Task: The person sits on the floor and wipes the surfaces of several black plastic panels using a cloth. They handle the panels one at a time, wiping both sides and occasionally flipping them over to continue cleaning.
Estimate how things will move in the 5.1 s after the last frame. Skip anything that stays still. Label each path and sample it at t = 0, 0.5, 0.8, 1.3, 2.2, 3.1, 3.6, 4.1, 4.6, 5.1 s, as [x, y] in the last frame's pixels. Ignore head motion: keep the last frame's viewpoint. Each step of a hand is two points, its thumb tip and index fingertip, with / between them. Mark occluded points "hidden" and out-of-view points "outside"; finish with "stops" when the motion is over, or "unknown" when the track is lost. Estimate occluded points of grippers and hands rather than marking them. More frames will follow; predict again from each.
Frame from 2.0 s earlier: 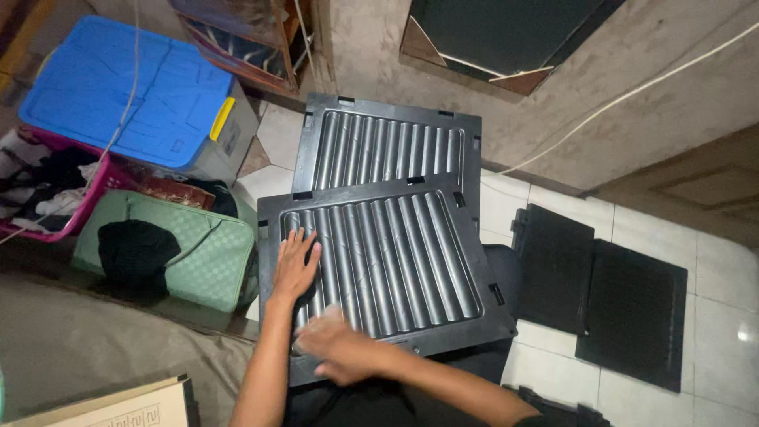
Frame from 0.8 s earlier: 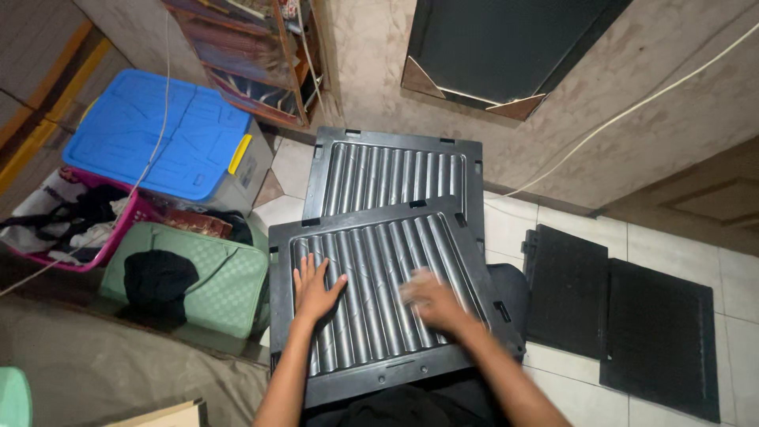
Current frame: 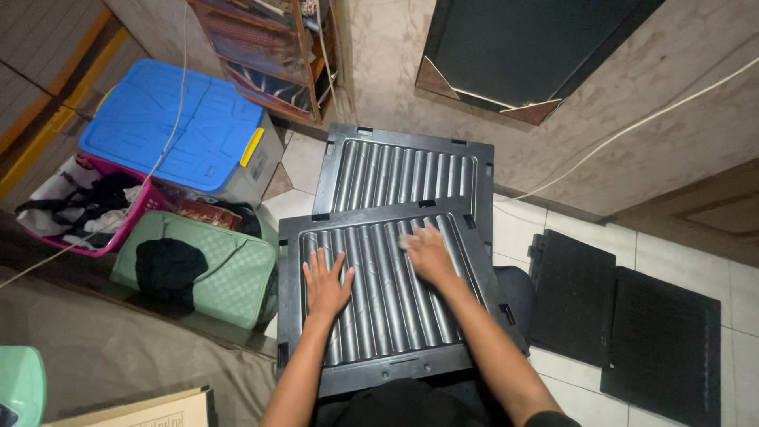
small beige cloth: [412, 241] [400, 322] [364, 265] [356, 280] [312, 299] [341, 307] [341, 307] [341, 307] [332, 306] [323, 321]
left hand: [352, 271]/[341, 253] [352, 286]/[342, 265] [331, 288]/[322, 268] [311, 320]/[285, 301] [306, 318]/[290, 306] [338, 315]/[328, 301] [338, 315]/[326, 301] [338, 315]/[327, 301] [311, 316]/[298, 306] [300, 317]/[298, 308]
right hand: [410, 249]/[406, 236] [391, 347]/[385, 329] [361, 272]/[369, 241] [352, 292]/[351, 273] [328, 307]/[314, 293] outside outside [514, 30]/outside [333, 321]/[328, 299] [328, 341]/[314, 324]

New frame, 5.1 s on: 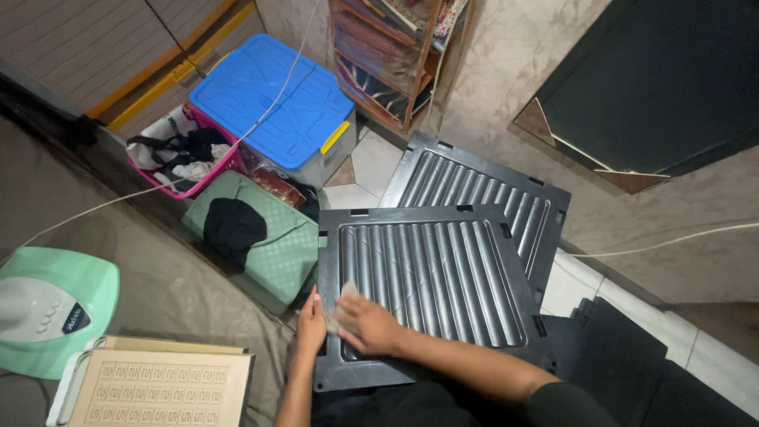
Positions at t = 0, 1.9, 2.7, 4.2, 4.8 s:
black ribbed plastic panel: [427, 288] [433, 304] [408, 290] [381, 286] [381, 286]
small beige cloth: [343, 308] [390, 316] [343, 231] [338, 223] [433, 299]
left hand: [318, 295]/[317, 284] [379, 328]/[377, 311] [298, 294]/[302, 281] [300, 302]/[292, 278] [303, 295]/[296, 274]

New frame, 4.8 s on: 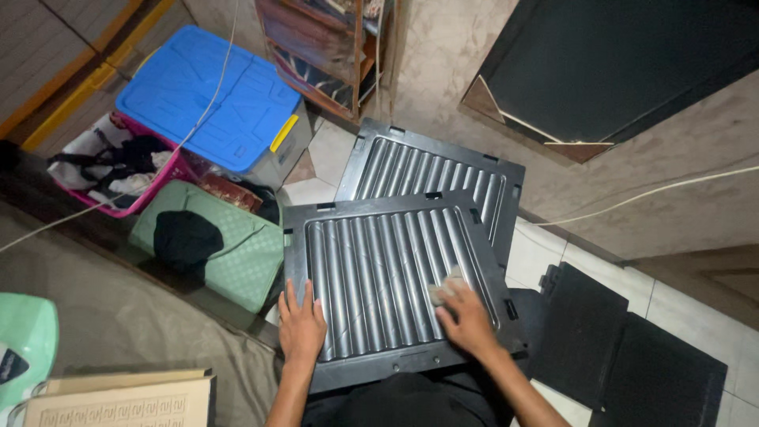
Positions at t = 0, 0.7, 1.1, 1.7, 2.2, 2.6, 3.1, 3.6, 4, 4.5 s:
black ribbed plastic panel: [395, 283] [390, 281] [403, 273] [414, 293] [465, 292] [508, 305] [463, 232] [430, 280] [429, 279] [416, 273]
small beige cloth: [448, 289] [440, 214] [520, 313] [587, 318] [691, 298] outside [616, 237] [541, 269] [452, 269] [415, 237]
left hand: [318, 303]/[308, 282] [317, 303]/[315, 285] [306, 310]/[285, 286] [283, 309]/[282, 297] [292, 301]/[289, 290] [307, 279]/[294, 271] [349, 176]/[328, 164] [351, 253]/[327, 233] [375, 260]/[357, 235] [367, 254]/[344, 233]
right hand: [438, 309]/[437, 290] [435, 226]/[435, 213] [514, 322]/[520, 308] [597, 326]/[596, 324] [723, 316]/[709, 307] outside [638, 237]/[619, 233] [539, 272]/[549, 270] [452, 286]/[454, 267] [409, 246]/[412, 233]

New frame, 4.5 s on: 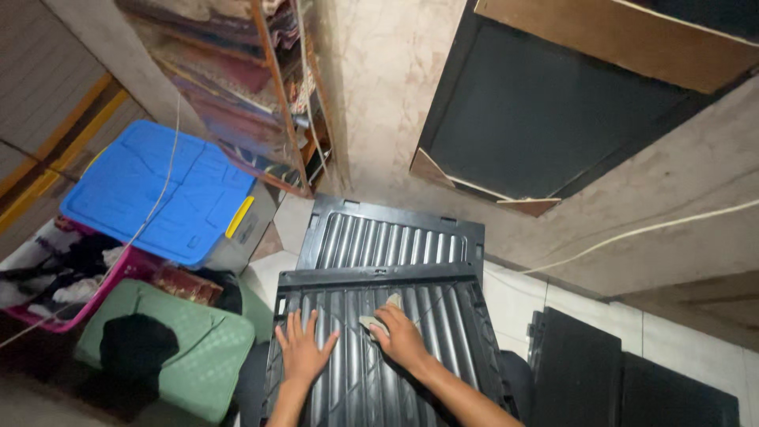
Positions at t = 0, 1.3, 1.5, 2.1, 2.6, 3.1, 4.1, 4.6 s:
black ribbed plastic panel: [387, 351] [383, 361] [383, 361] [400, 360] [394, 356] [390, 354] [383, 343] [377, 341]
small beige cloth: [382, 314] [353, 311] [335, 334] [328, 310] [299, 396] [301, 334] [299, 412] [324, 320]
left hand: [334, 334]/[311, 313] [323, 324]/[314, 308] [321, 324]/[314, 309] [286, 349]/[286, 327] [285, 346]/[287, 322] [285, 336]/[280, 315] [301, 333]/[289, 308] [302, 333]/[290, 312]
right hand: [374, 327]/[378, 312] [346, 324]/[350, 308] [339, 339]/[339, 331] [329, 327]/[329, 309] [308, 416]/[301, 398] [298, 359]/[295, 333] outside/[306, 420] [322, 317]/[327, 302]

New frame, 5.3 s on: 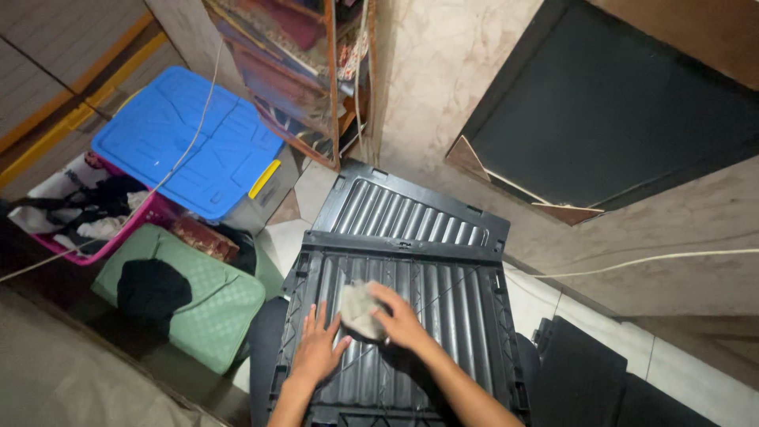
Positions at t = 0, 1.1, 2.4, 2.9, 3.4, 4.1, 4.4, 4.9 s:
black ribbed plastic panel: [403, 330] [408, 334] [407, 331] [406, 330] [406, 327] [407, 317] stops
small beige cloth: [361, 311] [369, 347] [388, 285] [389, 331] [379, 292] [448, 368] [418, 368] [466, 362]
left hand: [348, 336]/[339, 311] [343, 330]/[337, 304] [359, 332]/[334, 298] [360, 330]/[345, 300] [357, 330]/[344, 302] [356, 323]/[348, 299] [374, 331]/[370, 305] [381, 337]/[373, 304]
right hand: [372, 314]/[366, 291] [367, 375]/[359, 356] [377, 303]/[378, 281] [384, 357]/[383, 346] [382, 305]/[381, 278] [458, 393]/[442, 373] [426, 387]/[421, 356] [466, 376]/[465, 351]

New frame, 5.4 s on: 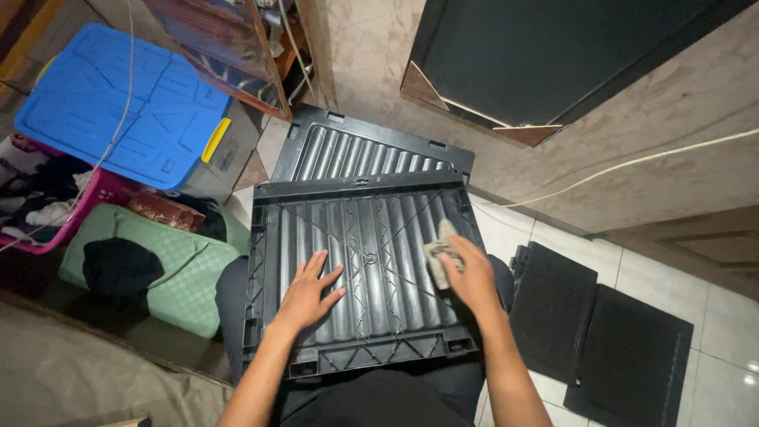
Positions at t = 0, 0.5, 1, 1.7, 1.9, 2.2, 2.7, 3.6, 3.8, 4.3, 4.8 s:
small beige cloth: [442, 254] [425, 265] [417, 204] [423, 238] [410, 206] [419, 242] [413, 255] [393, 252] [368, 234] [375, 250] [403, 242]
left hand: [343, 292]/[341, 267] [373, 267]/[369, 242] [377, 270]/[377, 246] [372, 267]/[372, 245] [369, 265]/[371, 246] [368, 264]/[370, 249] [368, 262]/[370, 251] [349, 254]/[347, 236] stops
right hand: [444, 263]/[450, 242] [417, 286]/[430, 261] [414, 221]/[424, 200] [419, 255]/[427, 235] [410, 220]/[412, 199] [417, 258]/[423, 235] [410, 291]/[408, 272] [391, 258]/[393, 245] [371, 242]/[369, 231] [384, 259]/[379, 250] [398, 255]/[406, 230]

